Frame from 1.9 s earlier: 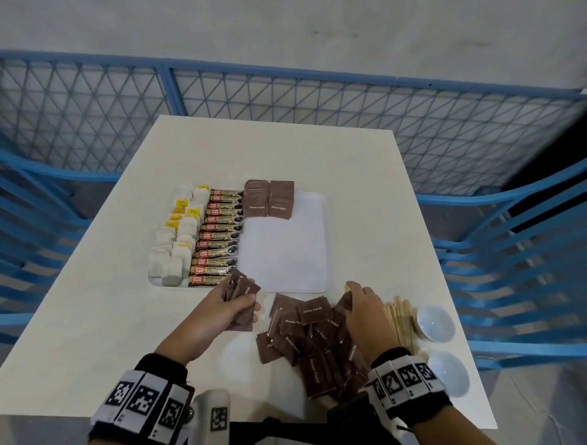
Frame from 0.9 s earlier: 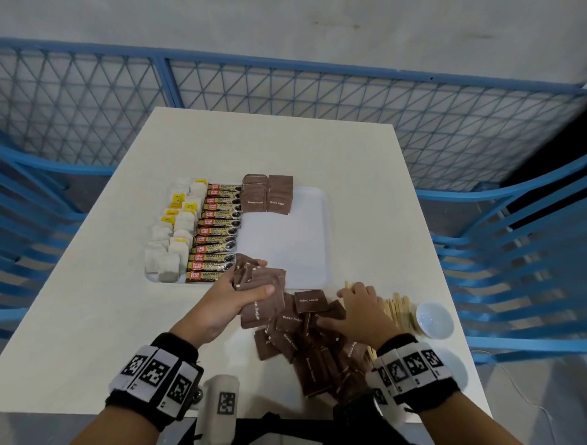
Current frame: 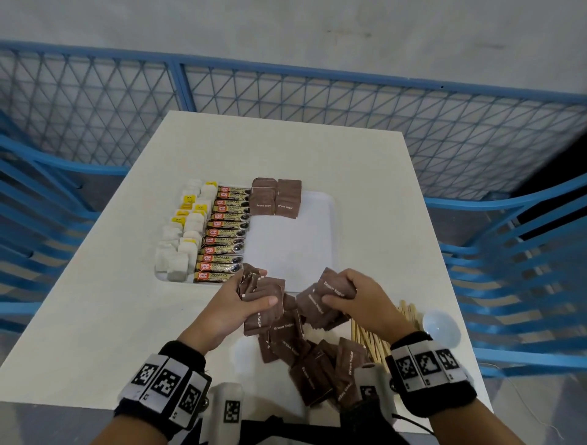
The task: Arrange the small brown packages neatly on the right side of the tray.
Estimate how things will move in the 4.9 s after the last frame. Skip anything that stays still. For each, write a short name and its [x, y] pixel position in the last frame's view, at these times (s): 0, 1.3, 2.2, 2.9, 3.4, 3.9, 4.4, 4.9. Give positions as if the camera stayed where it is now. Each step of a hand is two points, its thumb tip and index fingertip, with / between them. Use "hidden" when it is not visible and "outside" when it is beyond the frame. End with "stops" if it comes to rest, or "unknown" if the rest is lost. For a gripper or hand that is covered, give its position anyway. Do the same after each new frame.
stack of brown sugar packets: [261, 298] [233, 265] [171, 235] [182, 242] [188, 242] [203, 232] [209, 230] [204, 239]
brown sugar packet: hidden hidden [269, 212] [258, 207] [258, 205] stops
brown sugar packet: hidden hidden hidden hidden hidden [214, 213] [223, 212] [280, 205]
left hand: [274, 298]/[268, 273] [245, 270]/[250, 253] [182, 238]/[187, 221] [189, 244]/[193, 224] [194, 243]/[197, 224] [208, 232]/[212, 218] [215, 233]/[218, 215] [212, 241]/[213, 224]
right hand: [325, 298]/[330, 287] [247, 247]/[253, 248] [274, 215]/[273, 214] [260, 208]/[266, 197] [259, 213]/[265, 205] [226, 211]/[233, 229] [236, 224]/[230, 225] [286, 214]/[285, 209]

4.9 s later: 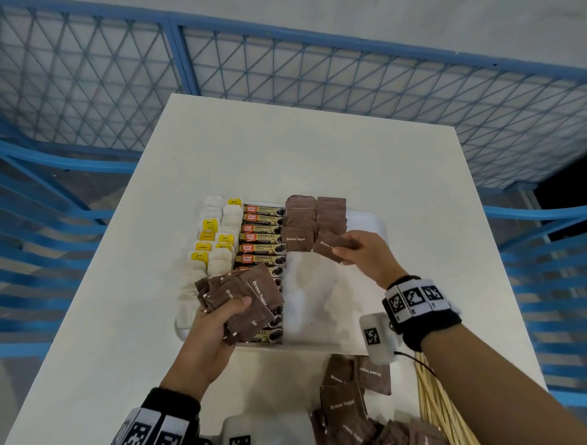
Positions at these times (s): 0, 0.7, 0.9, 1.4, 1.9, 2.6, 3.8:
stack of brown sugar packets: [240, 301] [245, 300] [248, 297] [249, 299] [233, 306] [229, 307] [245, 303]
brown sugar packet: [262, 286] [266, 287] [270, 283] [271, 281] [306, 253] [297, 244] [299, 247]
left hand: [250, 301]/[251, 280] [253, 300]/[254, 280] [258, 297]/[257, 274] [262, 298]/[266, 277] [248, 303]/[249, 284] [247, 305]/[249, 289] [262, 311]/[265, 275]
right hand: [334, 251]/[333, 246] [332, 239]/[344, 221] [323, 237]/[333, 222] [272, 292]/[282, 290] [311, 255]/[306, 247] [303, 243]/[307, 224] [269, 295]/[273, 293]

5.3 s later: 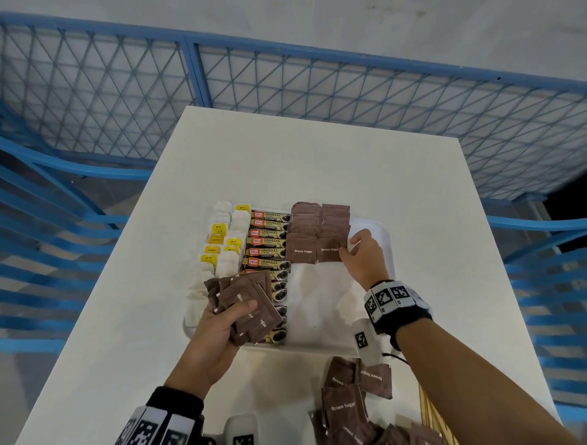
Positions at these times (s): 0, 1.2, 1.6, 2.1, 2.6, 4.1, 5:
stack of brown sugar packets: [244, 306] [247, 316] [242, 319] [242, 316] [242, 303] [239, 307] [244, 297]
brown sugar packet: hidden [303, 268] [306, 259] [300, 256] stops
brown sugar packet: hidden hidden hidden hidden [261, 311] [331, 254] [331, 257]
brown sugar packet: hidden hidden hidden hidden hidden [250, 327] [274, 305]
left hand: [256, 304]/[256, 277] [260, 321]/[261, 299] [260, 331]/[255, 299] [260, 318]/[255, 293] [258, 302]/[257, 281] [252, 302]/[254, 285] [267, 311]/[266, 279]
right hand: [344, 248]/[351, 243] [310, 272]/[314, 269] [314, 261]/[318, 257] [309, 256]/[318, 249] [259, 302]/[275, 302] [332, 259]/[342, 240] [274, 314]/[286, 307]

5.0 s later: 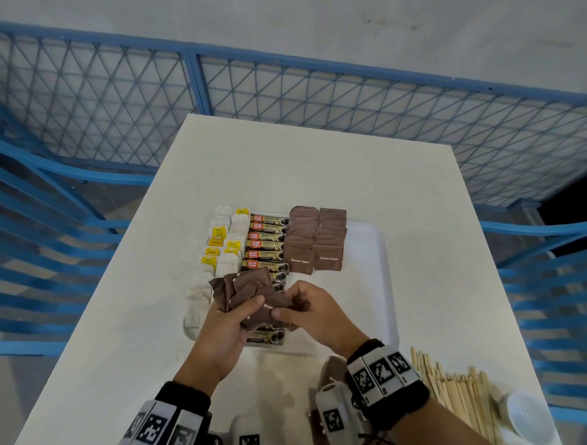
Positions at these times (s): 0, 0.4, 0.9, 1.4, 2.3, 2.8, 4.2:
stack of brown sugar packets: [244, 295] [240, 293] [236, 295] [240, 296] [248, 287] [252, 293] [256, 295]
brown sugar packet: [272, 303] [282, 300] [312, 272] [303, 266] stops
brown sugar packet: hidden hidden [247, 307] [251, 305] [277, 291] [335, 266] [329, 264]
brown sugar packet: hidden hidden hidden hidden hidden [262, 290] [280, 286]
left hand: [266, 308]/[265, 278] [261, 295]/[260, 273] [242, 294]/[241, 278] [249, 294]/[248, 277] [261, 282]/[262, 270] [259, 294]/[261, 277] [267, 294]/[267, 281]
right hand: [273, 314]/[284, 306] [287, 305]/[288, 295] [315, 275]/[320, 269] [308, 266]/[317, 253] [276, 300]/[282, 294] [340, 270]/[343, 267] [287, 290]/[290, 292]

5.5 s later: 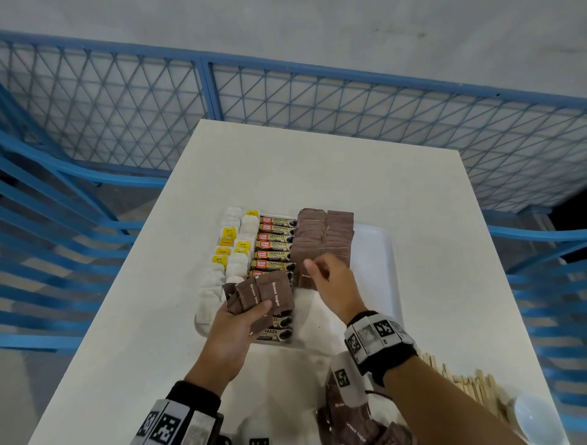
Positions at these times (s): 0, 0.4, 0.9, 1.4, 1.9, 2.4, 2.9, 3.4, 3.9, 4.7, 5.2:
stack of brown sugar packets: [260, 296] [267, 301] [268, 303] [269, 302] [273, 295] [267, 309] [259, 308] [265, 303] [269, 309] stops
brown sugar packet: [276, 291] [293, 288] [350, 274] [338, 269] [340, 269] [340, 269] [340, 269] [340, 269] [340, 269] hidden hidden
brown sugar packet: hidden hidden [275, 297] [276, 297] [287, 289] [315, 281] [308, 282] [308, 283] [309, 275] hidden hidden
brown sugar packet: hidden hidden hidden hidden hidden [272, 309] [265, 307] [275, 299] [293, 294] [339, 274] [339, 273]
left hand: [269, 303]/[266, 286] [278, 298]/[282, 284] [278, 302]/[280, 289] [280, 301]/[282, 288] [291, 299]/[287, 283] [275, 305]/[280, 294] [268, 306]/[269, 292] [276, 300]/[274, 284] [281, 303]/[287, 290] [282, 311]/[285, 294] [282, 309]/[283, 293]
right hand: [307, 261]/[313, 269] [294, 295]/[298, 292] [352, 275]/[352, 272] [338, 269]/[344, 257] [302, 284]/[303, 292] [322, 287]/[323, 283] [317, 284]/[320, 278] [314, 274]/[323, 269] [296, 305]/[301, 301] [345, 280]/[351, 279] [343, 276]/[355, 273]

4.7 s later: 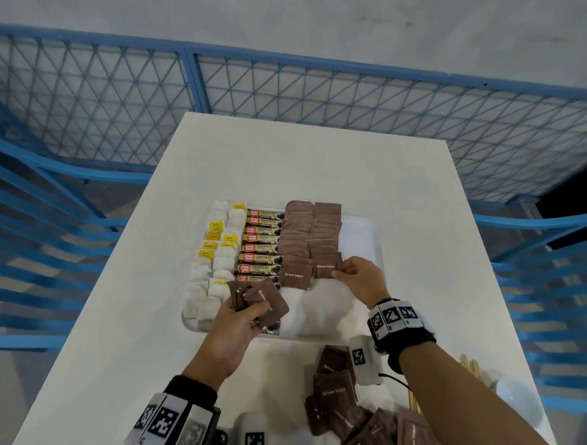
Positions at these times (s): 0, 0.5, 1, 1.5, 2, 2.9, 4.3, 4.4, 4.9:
brown sugar packet: [267, 301] [267, 300] [274, 291] [322, 273] [328, 273] [328, 274] hidden hidden hidden
brown sugar packet: hidden hidden hidden [268, 298] [267, 299] [278, 298] [329, 277] stops
brown sugar packet: hidden hidden hidden [242, 296] [240, 296] [247, 295] [299, 282] stops
left hand: [268, 303]/[271, 286] [268, 302]/[269, 285] [274, 297]/[276, 282] [269, 300]/[271, 289] [269, 301]/[266, 289] [271, 299]/[273, 287] [295, 284]/[298, 275] [295, 284]/[296, 275] [297, 280]/[293, 265]
right hand: [333, 271]/[339, 270] [330, 267]/[343, 264] [280, 296]/[287, 300] [327, 277]/[329, 274] [336, 272]/[341, 270] [283, 304]/[290, 301] [335, 279]/[341, 273] stops

